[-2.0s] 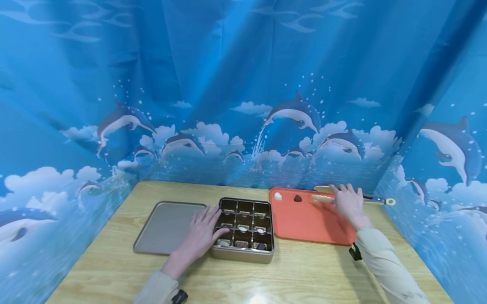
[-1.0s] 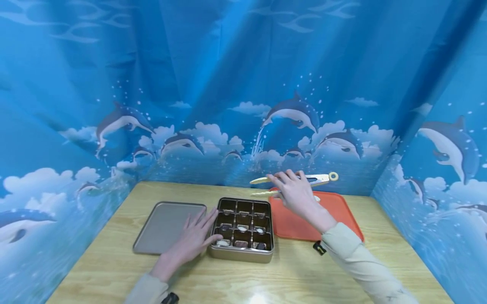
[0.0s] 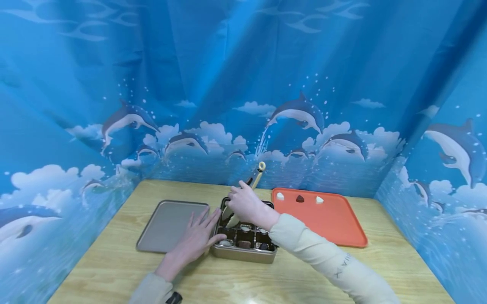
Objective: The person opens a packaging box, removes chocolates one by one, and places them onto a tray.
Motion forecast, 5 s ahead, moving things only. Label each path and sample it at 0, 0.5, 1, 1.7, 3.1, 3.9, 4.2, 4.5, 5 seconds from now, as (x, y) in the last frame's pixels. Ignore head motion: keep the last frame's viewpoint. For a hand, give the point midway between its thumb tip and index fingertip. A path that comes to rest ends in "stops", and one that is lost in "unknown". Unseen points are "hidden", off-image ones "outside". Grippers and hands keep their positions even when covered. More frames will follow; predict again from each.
metal tongs with cream tips: (247, 193) (246, 196) (258, 195) (291, 191) (379, 202) (371, 192) (352, 187) (325, 185) (288, 193)
dark oval chocolate: hidden hidden (227, 217) (249, 196) (338, 201) stops
right hand: (232, 209) (232, 214) (238, 207) (266, 193) (352, 199) (343, 187) (325, 181) (298, 184) (264, 204)

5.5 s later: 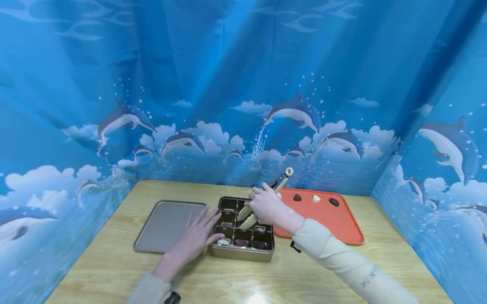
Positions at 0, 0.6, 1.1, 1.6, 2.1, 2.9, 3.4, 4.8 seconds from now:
metal tongs with cream tips: (266, 196) (263, 199) (280, 201) (300, 199) (322, 200) (315, 201) (314, 194) (275, 197)
white oval chocolate: hidden hidden (242, 216) (257, 200) (280, 199) (280, 207) stops
right hand: (249, 211) (249, 215) (257, 207) (277, 198) (296, 198) (292, 199) (290, 192) (264, 214)

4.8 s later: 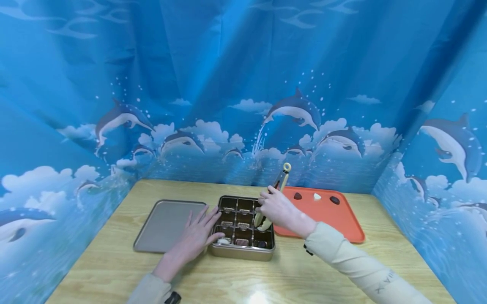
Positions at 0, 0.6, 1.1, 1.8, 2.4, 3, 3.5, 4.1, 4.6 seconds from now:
metal tongs with cream tips: (275, 196) (288, 195) (307, 192) (335, 194) (336, 192) (314, 187) (276, 194) (248, 206) (240, 211)
white rounded chocolate: hidden (259, 221) (267, 207) (297, 203) stops
right hand: (264, 213) (269, 210) (284, 198) (312, 196) (311, 190) (288, 187) (253, 202) (231, 220) (225, 226)

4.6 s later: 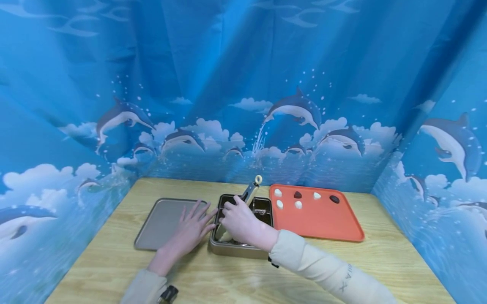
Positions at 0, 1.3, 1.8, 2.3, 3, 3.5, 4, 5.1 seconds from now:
metal tongs with cream tips: (240, 209) (241, 210) (254, 207) (280, 201) (356, 195) (358, 200) (358, 199) (314, 194)
white oval chocolate: hidden hidden (222, 232) (238, 212) (310, 194) (319, 205) stops
right hand: (226, 225) (226, 225) (234, 220) (258, 204) (329, 192) (334, 200) (333, 199) (287, 196)

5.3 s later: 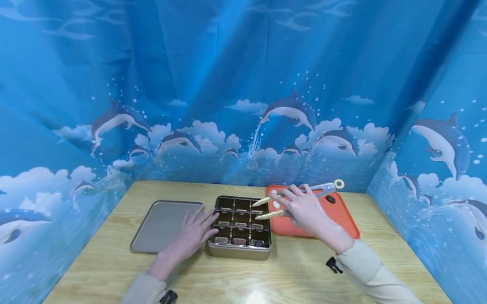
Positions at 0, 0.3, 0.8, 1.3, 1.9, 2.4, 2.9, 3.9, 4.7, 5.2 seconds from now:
metal tongs with cream tips: (298, 197) (284, 203) (264, 208) (256, 213) (270, 207) (294, 202) (335, 200) (376, 209) (353, 194) (315, 194)
brown rectangular chocolate: (239, 241) (239, 241) (239, 241) (238, 237) (238, 231) (252, 213) (290, 198) (335, 210) hidden hidden
right hand: (274, 204) (261, 214) (246, 222) (244, 228) (249, 220) (269, 207) (309, 197) (349, 207) (323, 189) (288, 200)

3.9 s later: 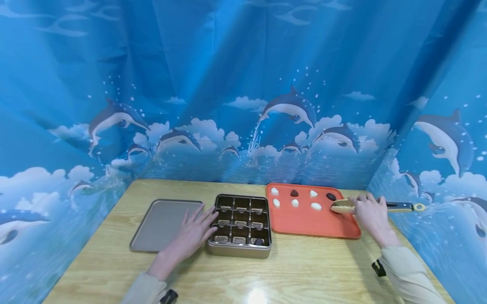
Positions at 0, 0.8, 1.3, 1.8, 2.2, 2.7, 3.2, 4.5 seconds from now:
metal tongs with cream tips: (377, 207) (354, 192) (315, 193) (289, 202) (270, 207) (266, 211) (283, 205) (320, 205)
dark round chocolate: (259, 241) (259, 241) (259, 241) (259, 241) (259, 241) (259, 241) (256, 236) (281, 210)
right hand: (349, 205) (324, 188) (288, 199) (271, 219) (261, 224) (258, 226) (266, 220) (296, 205)

